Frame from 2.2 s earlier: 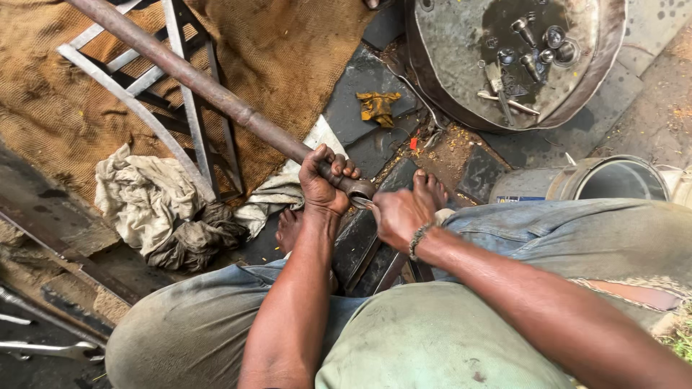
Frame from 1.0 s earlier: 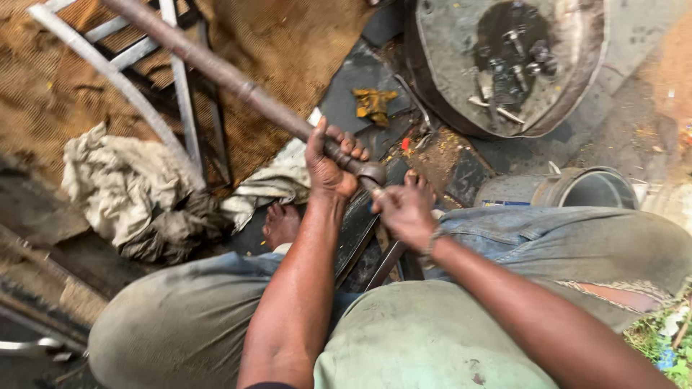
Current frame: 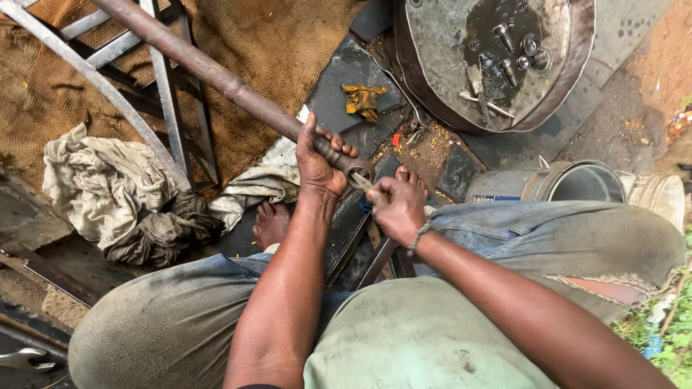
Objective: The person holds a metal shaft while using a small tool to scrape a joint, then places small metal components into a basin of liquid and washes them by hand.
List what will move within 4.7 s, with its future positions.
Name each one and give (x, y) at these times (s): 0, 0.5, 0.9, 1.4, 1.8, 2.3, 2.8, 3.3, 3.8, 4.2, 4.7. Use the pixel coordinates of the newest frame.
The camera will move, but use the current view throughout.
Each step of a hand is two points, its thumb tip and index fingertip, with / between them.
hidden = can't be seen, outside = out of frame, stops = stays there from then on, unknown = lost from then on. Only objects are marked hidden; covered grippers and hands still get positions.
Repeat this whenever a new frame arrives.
long rusty metal shaft with ring end: (232, 88) (228, 88) (213, 84) (190, 58) (207, 77) (249, 99) (260, 108) (265, 109) (253, 112) stops
small knife with yellow handle: (378, 194) (422, 184) (380, 197) (417, 227) (422, 170) (419, 114) (415, 115) (399, 165) (414, 202) (394, 201) (421, 174)
left hand: (309, 119)/(321, 136) (309, 120)/(323, 138) (299, 122)/(317, 139) (287, 124)/(316, 137) (305, 121)/(322, 136) (331, 122)/(336, 131) (330, 121)/(322, 133) (324, 122)/(325, 137) (326, 133)/(325, 143) stops
right hand: (369, 187)/(375, 194) (385, 184)/(382, 186) (369, 199)/(367, 209) (425, 235)/(401, 221) (408, 187)/(406, 183) (408, 137)/(397, 143) (396, 144)/(394, 145) (406, 169)/(398, 164) (389, 190)/(385, 194) (379, 197)/(375, 186) (398, 184)/(397, 179)

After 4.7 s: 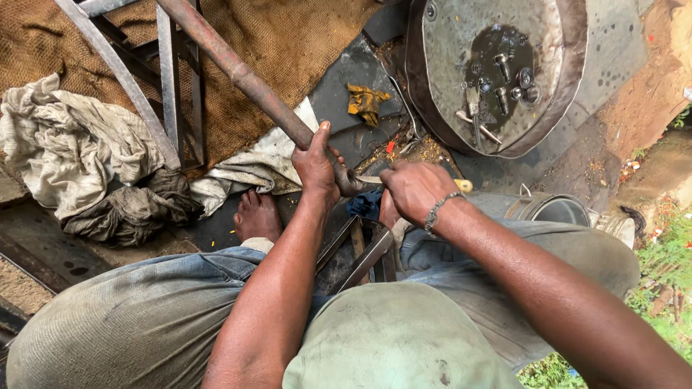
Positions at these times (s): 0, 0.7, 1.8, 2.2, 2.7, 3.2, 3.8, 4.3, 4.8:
small knife with yellow handle: (413, 183) (410, 158) (381, 205) (385, 221) (377, 209) (386, 214) (390, 215) (379, 206) (372, 202)
right hand: (389, 189)/(389, 183) (375, 173)/(377, 174) (375, 216)/(364, 189) (376, 205)/(366, 188) (376, 205)/(358, 186) (380, 198)/(366, 180) (372, 195)/(360, 182) (377, 201)/(360, 183) (368, 199)/(351, 177)

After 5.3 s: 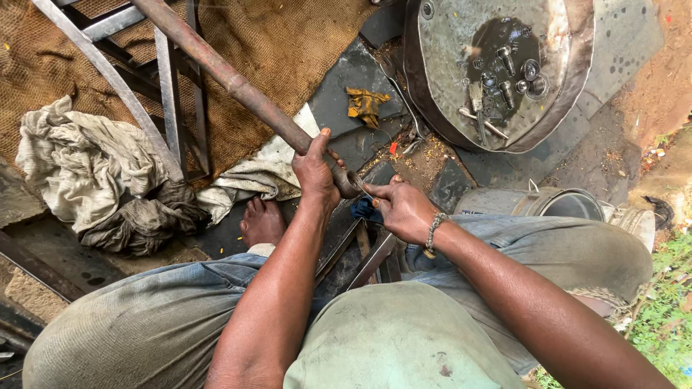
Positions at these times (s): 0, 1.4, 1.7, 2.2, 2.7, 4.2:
long rusty metal shaft with ring end: (243, 91) (245, 93) (244, 92) (240, 92) (232, 91) (183, 75)
small knife with yellow handle: (393, 216) (390, 215) (378, 205) (390, 201) (411, 155) (419, 142)
left hand: (326, 131)/(320, 141) (326, 132)/(321, 142) (325, 133)/(321, 142) (321, 132)/(318, 142) (322, 136)/(321, 146) (301, 132)/(302, 143)
right hand: (381, 203)/(362, 185) (378, 200)/(365, 188) (372, 199)/(352, 175) (372, 200)/(359, 185) (384, 171)/(379, 169) (392, 158)/(394, 163)

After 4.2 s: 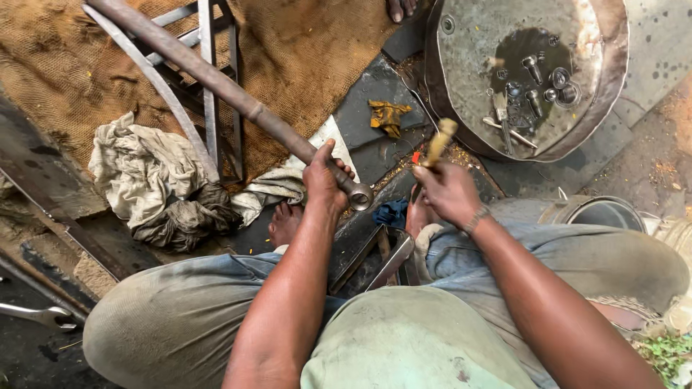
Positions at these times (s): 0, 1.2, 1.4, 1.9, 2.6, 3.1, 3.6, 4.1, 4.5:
long rusty metal shaft with ring end: (229, 93) (223, 89) (223, 89) (215, 94) (222, 99) (244, 115) (233, 105) (246, 100) (249, 110)
small knife with yellow handle: (432, 155) (304, 212) stops
stained yellow rag: (387, 117) (381, 134) (373, 178) (361, 209) (366, 212) (381, 179) (344, 202) (357, 204) (373, 190)
left hand: (330, 142)/(331, 152) (313, 136)/(323, 154) (310, 138)/(327, 158) (316, 157)/(333, 176) (324, 156)/(330, 168) (320, 143)/(322, 158) (319, 142)/(321, 156) (331, 151)/(331, 160) (327, 149)/(328, 159)
right hand: (417, 169)/(420, 173) (397, 128)/(390, 121) (387, 183)/(377, 166) (375, 211)/(372, 198) (362, 212)/(372, 215) (389, 187)/(387, 171) (380, 217)/(350, 202) (357, 203)/(356, 211) (376, 202)/(370, 183)

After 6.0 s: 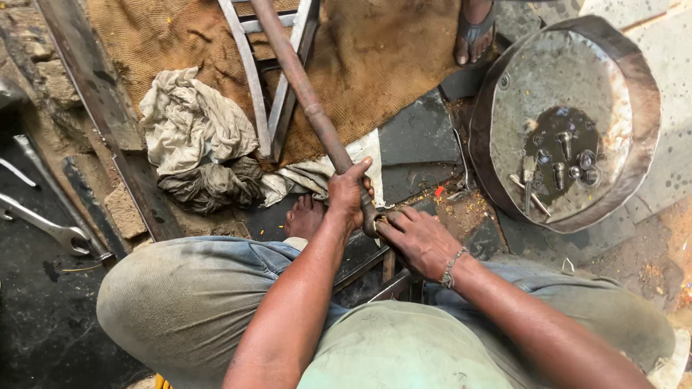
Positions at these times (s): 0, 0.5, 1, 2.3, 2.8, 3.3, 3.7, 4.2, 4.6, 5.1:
long rusty metal shaft with ring end: (311, 106) (312, 102) (303, 102) (307, 111) (307, 108) (307, 112) (310, 112) (311, 109) (298, 109) (290, 112)
stained yellow rag: (383, 220) (383, 225) (421, 215) hidden (360, 261) (373, 221) (375, 216) (402, 227) (396, 221) (434, 207)
left hand: (369, 161)/(363, 170) (369, 160)/(365, 171) (346, 150)/(352, 170) (360, 154)/(355, 165) (361, 154)/(356, 162) (361, 151)/(354, 162) (362, 152)/(354, 163) (365, 149)/(357, 159) (368, 150)/(353, 163) (361, 149)/(359, 159)
right hand: (400, 248)/(378, 224) (382, 232)/(378, 224) (424, 201)/(411, 200) (373, 220)/(383, 211) (360, 241)/(356, 264) (379, 222)/(377, 201) (383, 225)/(397, 234) (404, 220)/(394, 213) (397, 228)/(402, 215) (434, 210)/(439, 197)

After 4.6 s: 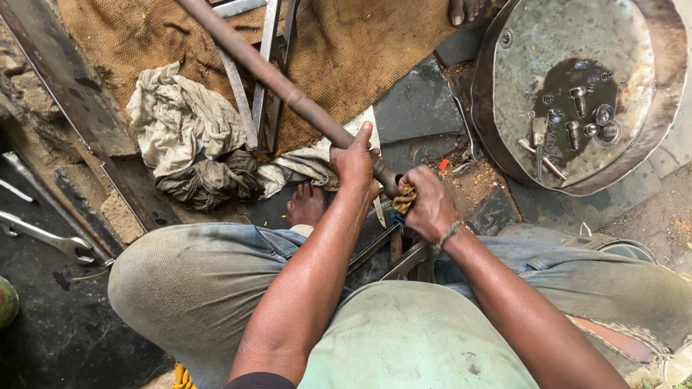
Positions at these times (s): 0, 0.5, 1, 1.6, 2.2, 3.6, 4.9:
stained yellow rag: (403, 198) (440, 179) (393, 192) (394, 205) (439, 153) (380, 197) (375, 207)
left hand: (366, 127)/(352, 143) (359, 127)/(358, 138) (359, 130)/(357, 145) (358, 131)/(355, 146) (354, 133)/(352, 150) stops
right hand: (405, 204)/(409, 190) (439, 182)/(443, 168) (398, 196)/(395, 185) (402, 202)/(394, 193) (436, 161)/(433, 157) (380, 207)/(379, 193) (373, 201)/(376, 215)

